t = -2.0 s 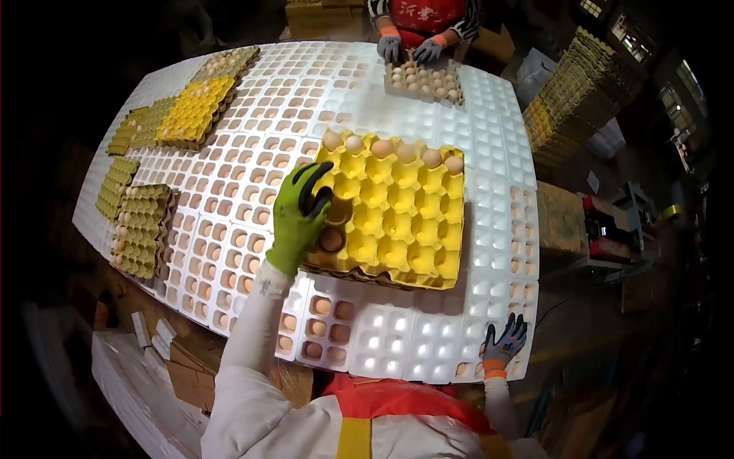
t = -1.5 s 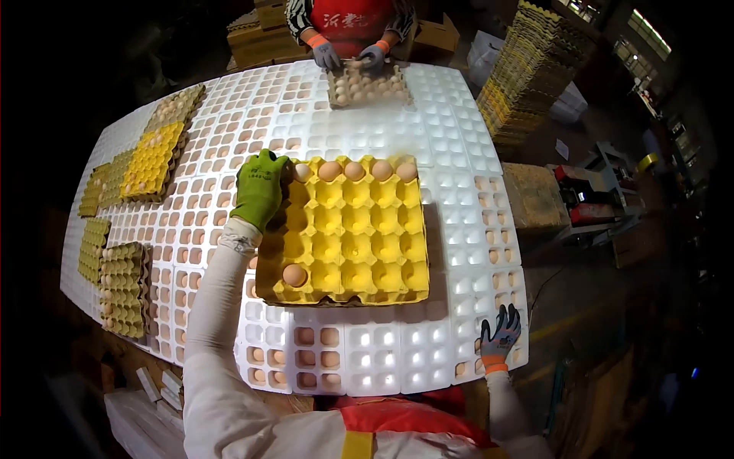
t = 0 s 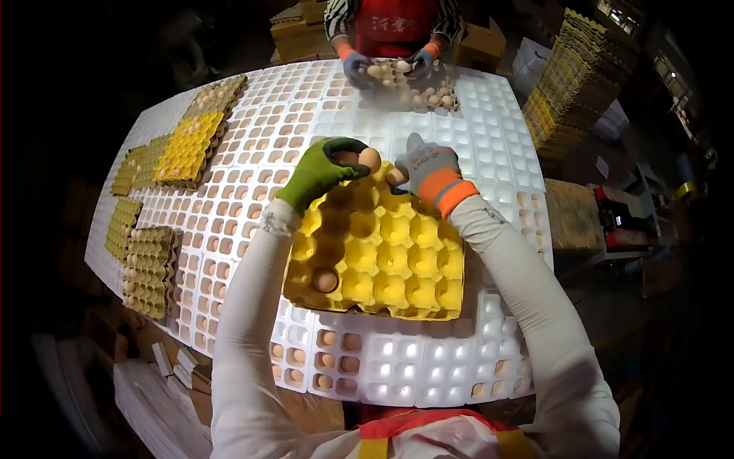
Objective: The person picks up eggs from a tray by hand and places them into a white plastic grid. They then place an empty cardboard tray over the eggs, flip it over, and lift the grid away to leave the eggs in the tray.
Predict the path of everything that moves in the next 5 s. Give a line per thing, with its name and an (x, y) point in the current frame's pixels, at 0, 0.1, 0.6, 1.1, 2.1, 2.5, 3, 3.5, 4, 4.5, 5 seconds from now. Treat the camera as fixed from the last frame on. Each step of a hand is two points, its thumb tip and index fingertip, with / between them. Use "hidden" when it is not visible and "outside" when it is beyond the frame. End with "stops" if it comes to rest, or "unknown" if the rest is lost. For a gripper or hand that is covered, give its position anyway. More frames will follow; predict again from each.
yellow egg tray: (376, 247) (376, 247) (376, 247) (376, 247) (376, 247) (376, 247) (376, 247) (376, 247) (376, 247) (381, 225) (350, 208)
brown egg: (326, 280) (326, 280) (326, 280) (326, 280) (326, 280) (326, 280) (326, 280) (306, 241) (310, 262) (240, 309) (107, 276)
handful of brown eggs: (360, 160) (353, 157) (345, 367) (446, 393) (400, 392) (400, 392) (400, 392) (400, 392) (400, 392) (400, 392) hidden
handful of brown eggs: (396, 177) (394, 172) (506, 342) (484, 374) (441, 382) (441, 382) (441, 382) (441, 382) hidden hidden hidden
left hand: (362, 173)/(362, 152) (351, 172)/(352, 150) (353, 379)/(350, 355) (448, 408)/(456, 395) (326, 362)/(312, 345) (322, 302)/(323, 283) (315, 274)/(323, 260) (284, 239)/(304, 227) (305, 291)/(305, 249) (221, 324)/(233, 297) (103, 280)/(106, 272)
right hand: (399, 189)/(405, 166) (395, 181)/(402, 160) (514, 343)/(499, 335) (489, 384)/(492, 367) (480, 299)/(479, 280) (451, 289)/(463, 270) (448, 295)/(460, 268) (337, 295)/(339, 251) (307, 283)/(304, 252) (447, 242)/(467, 216) (391, 275)/(407, 251)

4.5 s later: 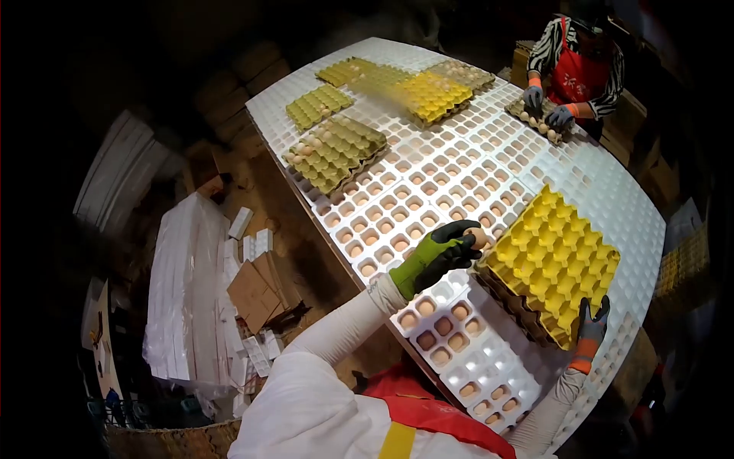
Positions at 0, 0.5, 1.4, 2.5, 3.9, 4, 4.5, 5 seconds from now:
yellow egg tray: (553, 262) (581, 239) (428, 206) (406, 213) (446, 172) stops
brown egg: (476, 238) (301, 125) (312, 111) hidden hidden hidden hidden hidden
handful of brown eggs: hidden hidden hidden (498, 256) (508, 265) (504, 248) (519, 233) (453, 253)
handful of brown eggs: hidden hidden hidden (534, 311) (534, 311) (526, 307) (523, 273) (508, 336)
left hand: (469, 235)/(477, 226) (296, 124)/(302, 122) (311, 111)/(309, 107) (352, 179)/(359, 171) (497, 265)/(511, 255) (499, 251)/(507, 242) (518, 242)/(526, 233) (527, 240)/(530, 231)
right hand: (588, 301)/(606, 295) (580, 286)/(590, 280) (434, 196)/(451, 202) (439, 225)/(456, 217) (542, 304)/(559, 289) (532, 307)/(545, 290) (533, 277)/(539, 264) (516, 320)/(506, 309)

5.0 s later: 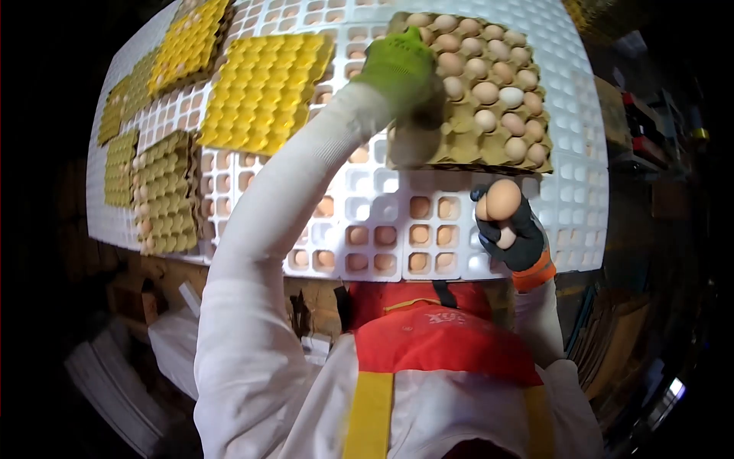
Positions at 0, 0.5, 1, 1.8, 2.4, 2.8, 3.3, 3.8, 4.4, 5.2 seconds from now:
handful of brown eggs: (358, 183) (319, 244) (329, 253) (450, 217) hidden hidden hidden hidden hidden hidden
handful of brown eggs: (500, 207) (359, 210) (410, 202) hidden hidden hidden hidden hidden hidden hidden
handful of brown eggs: hidden hidden hidden (536, 144) (536, 144) (563, 154) (578, 135) (570, 111) (525, 227) hidden
handful of brown eggs: hidden hidden hidden (516, 149) (516, 149) (522, 149) (515, 124) (506, 98) (511, 92) (484, 216)
left hand: (429, 85)/(422, 71) (320, 249)/(315, 229) (338, 256)/(324, 237) (455, 220)/(451, 204) (523, 210)/(534, 193) (533, 161)/(539, 136) (521, 135)/(527, 123) (534, 99)/(536, 82) (523, 101)/(522, 85) (497, 226)/(502, 204)
right hand: (507, 204)/(479, 191) (370, 227)/(366, 204) (394, 210)/(390, 193) (525, 255)/(523, 247) (559, 180)/(564, 154) (564, 169)/(571, 140) (589, 129)/(575, 111) (586, 109)/(568, 94) (537, 227)/(530, 218) (541, 210)/(540, 198)

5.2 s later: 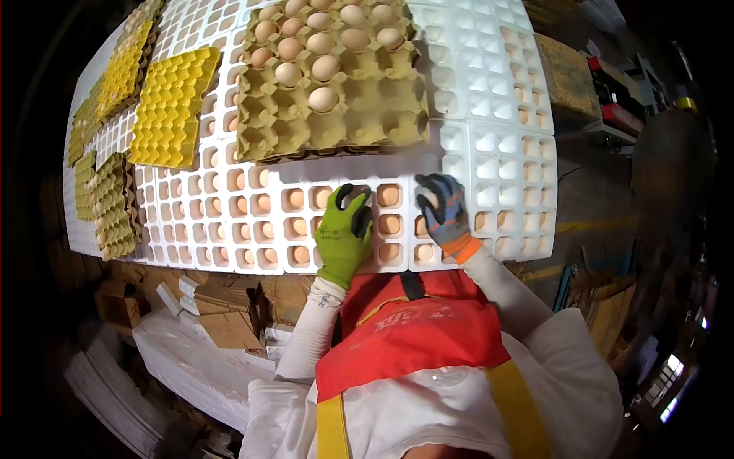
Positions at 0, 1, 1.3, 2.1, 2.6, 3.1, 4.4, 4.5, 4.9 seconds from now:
handful of brown eggs: (323, 99) (323, 101) (387, 73) (359, 35) (483, 151) (492, 199) hidden hidden hidden
handful of brown eggs: (288, 75) (288, 75) (284, 49) (251, 54) (301, 76) (375, 116) hidden hidden hidden
handful of brown eggs: hidden hidden hidden hidden hidden hidden (398, 35) (398, 35) (417, 15)
left hand: (367, 215)/(367, 190) (269, 97)/(276, 57) (277, 79)/(284, 61) (240, 55)/(244, 39) (289, 44)/(301, 35) (404, 122)/(383, 91) (468, 181)/(485, 158) (419, 131)/(433, 98) (317, 46)/(323, 21)
right hand: (430, 192)/(424, 178) (327, 116)/(330, 86) (341, 87)/(350, 45) (355, 36)/(359, 18) (511, 138)/(477, 126) (507, 209)/(516, 191) (493, 122)/(496, 99) (447, 81)/(453, 47) (420, 26)/(418, 5)

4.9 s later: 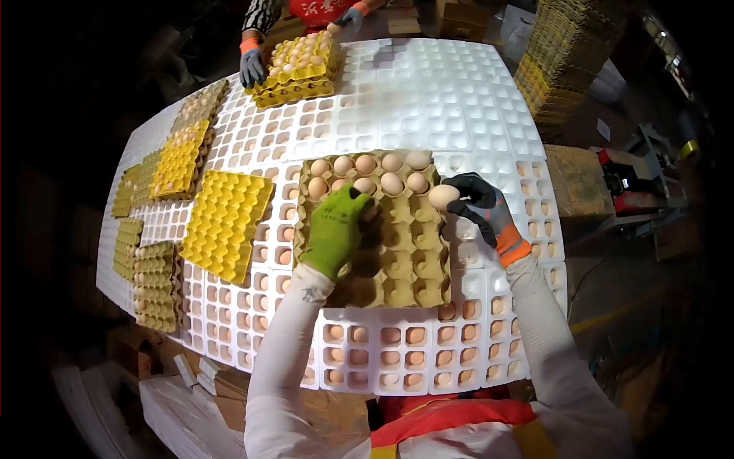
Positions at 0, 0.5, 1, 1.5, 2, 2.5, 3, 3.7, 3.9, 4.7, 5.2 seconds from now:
handful of brown eggs: (443, 196) (448, 200) (438, 173) (389, 180) (484, 235) (534, 299) (539, 253) hidden hidden hidden hidden
handful of brown eggs: (367, 211) (349, 199) (330, 186) (352, 179) (428, 222) (508, 271) (488, 280) hidden hidden hidden hidden
handful of brown eggs: hidden hidden hidden hidden hidden hidden hidden (420, 158) (420, 158) (429, 136) (361, 161)
handful of brown eggs: hidden hidden hidden hidden hidden hidden hidden (337, 185) (337, 185) (319, 180) (314, 173)
left hand: (362, 219)/(368, 198) (368, 221)/(376, 201) (332, 189)/(333, 175) (362, 185)/(358, 169) (392, 160)/(397, 155) (507, 285)/(506, 251) (489, 298)/(497, 280) (506, 300)/(513, 275) (453, 279)/(459, 250) (316, 187)/(318, 170) (328, 184)/(307, 186)
right hand: (445, 208)/(444, 183) (453, 215)/(457, 183) (430, 182)/(434, 158) (392, 182)/(396, 166) (498, 222)/(474, 217) (527, 309)/(532, 293) (530, 258)/(537, 243) (506, 230)/(504, 216) (453, 192)/(458, 162) (437, 146)/(426, 135) (363, 175)/(368, 154)

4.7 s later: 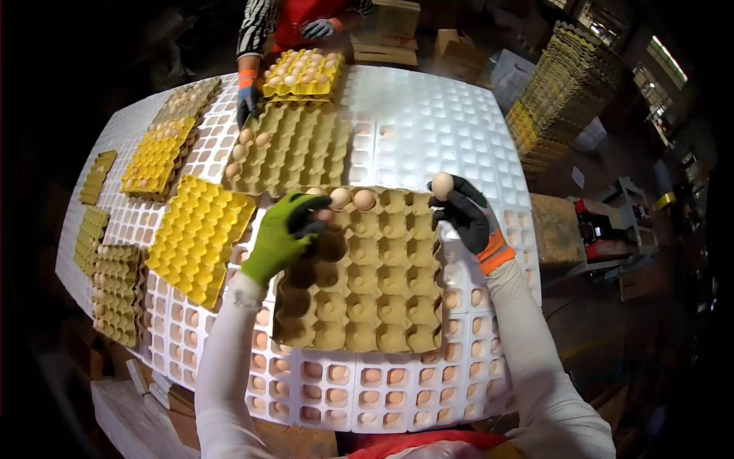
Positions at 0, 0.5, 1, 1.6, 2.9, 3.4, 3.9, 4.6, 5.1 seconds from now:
yellow egg tray: (200, 239) (200, 239) (200, 239) (200, 239) (200, 239) (200, 239) (196, 240) (120, 226) hidden
olive cardboard egg tray: (361, 270) (361, 270) (361, 270) (361, 270) (361, 270) (361, 269) (359, 264) (395, 234) (202, 336)
handful of brown eggs: (442, 184) (362, 198) (334, 195) (487, 326) hidden hidden hidden hidden hidden
handful of brown eggs: (322, 215) (314, 204) (307, 196) (319, 173) hidden hidden hidden hidden hidden
left hand: (318, 222)/(323, 203) (327, 219)/(301, 216) (303, 197)/(314, 179) (325, 195)/(323, 178) (494, 238)/(500, 222) (310, 311)/(277, 303) (184, 281)/(179, 276) (113, 284)/(103, 279) (206, 401)/(203, 388)
right hand: (449, 195)/(437, 181) (364, 213)/(370, 191) (336, 206)/(346, 184) (504, 304)/(477, 302) (492, 231)/(494, 215) (432, 289)/(447, 250) (461, 298)/(482, 264) (450, 342)/(466, 318) (225, 370)/(245, 344)

